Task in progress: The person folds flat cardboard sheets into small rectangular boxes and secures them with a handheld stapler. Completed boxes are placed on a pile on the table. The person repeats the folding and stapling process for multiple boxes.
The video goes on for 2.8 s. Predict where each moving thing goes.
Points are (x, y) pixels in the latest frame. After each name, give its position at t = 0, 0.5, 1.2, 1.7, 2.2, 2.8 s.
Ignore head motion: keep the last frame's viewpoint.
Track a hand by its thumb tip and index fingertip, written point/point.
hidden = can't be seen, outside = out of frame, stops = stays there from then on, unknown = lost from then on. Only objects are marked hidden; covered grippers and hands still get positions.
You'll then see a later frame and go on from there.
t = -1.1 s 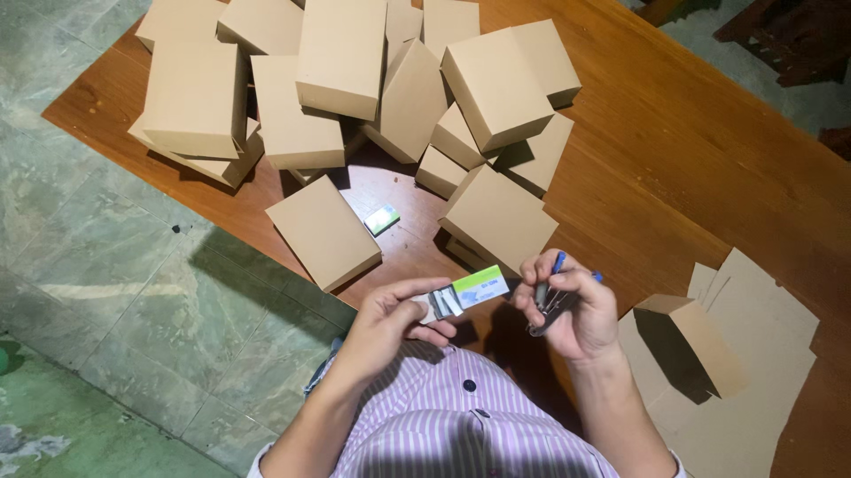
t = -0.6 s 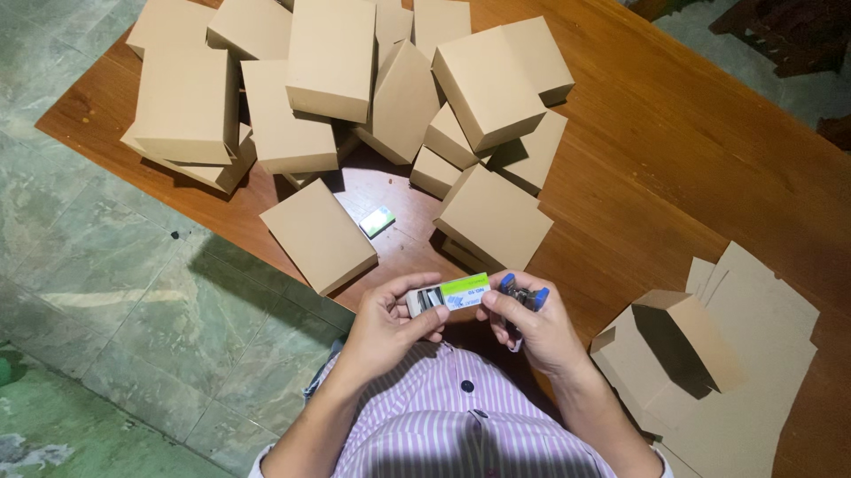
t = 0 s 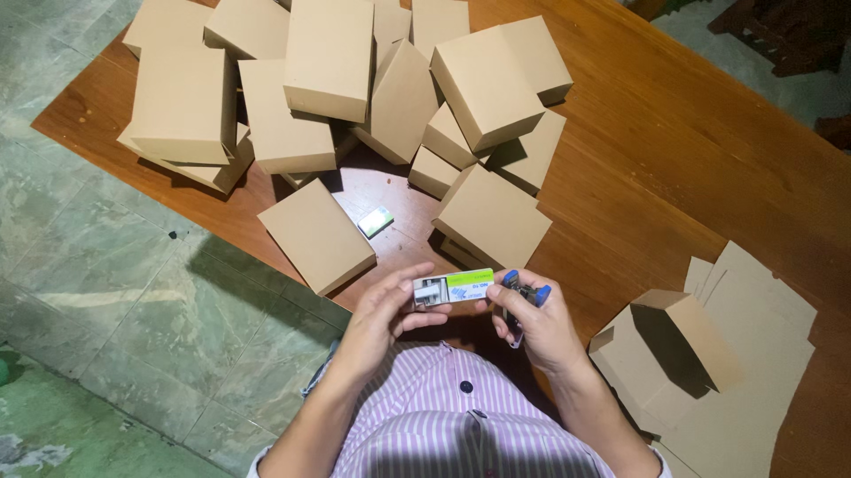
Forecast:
blue handheld stapler: (521, 300) (521, 299) (503, 302) (505, 302) (504, 302) (496, 295)
left hand: (405, 282)/(430, 266) (421, 296)/(431, 265) (418, 279)/(416, 278) (427, 284)/(423, 259) (420, 285)/(422, 259) (426, 288)/(434, 270)
right hand: (495, 288)/(487, 284) (498, 281)/(492, 283) (477, 304)/(472, 311) (476, 305)/(472, 310) (477, 307)/(472, 310) (470, 295)/(465, 300)

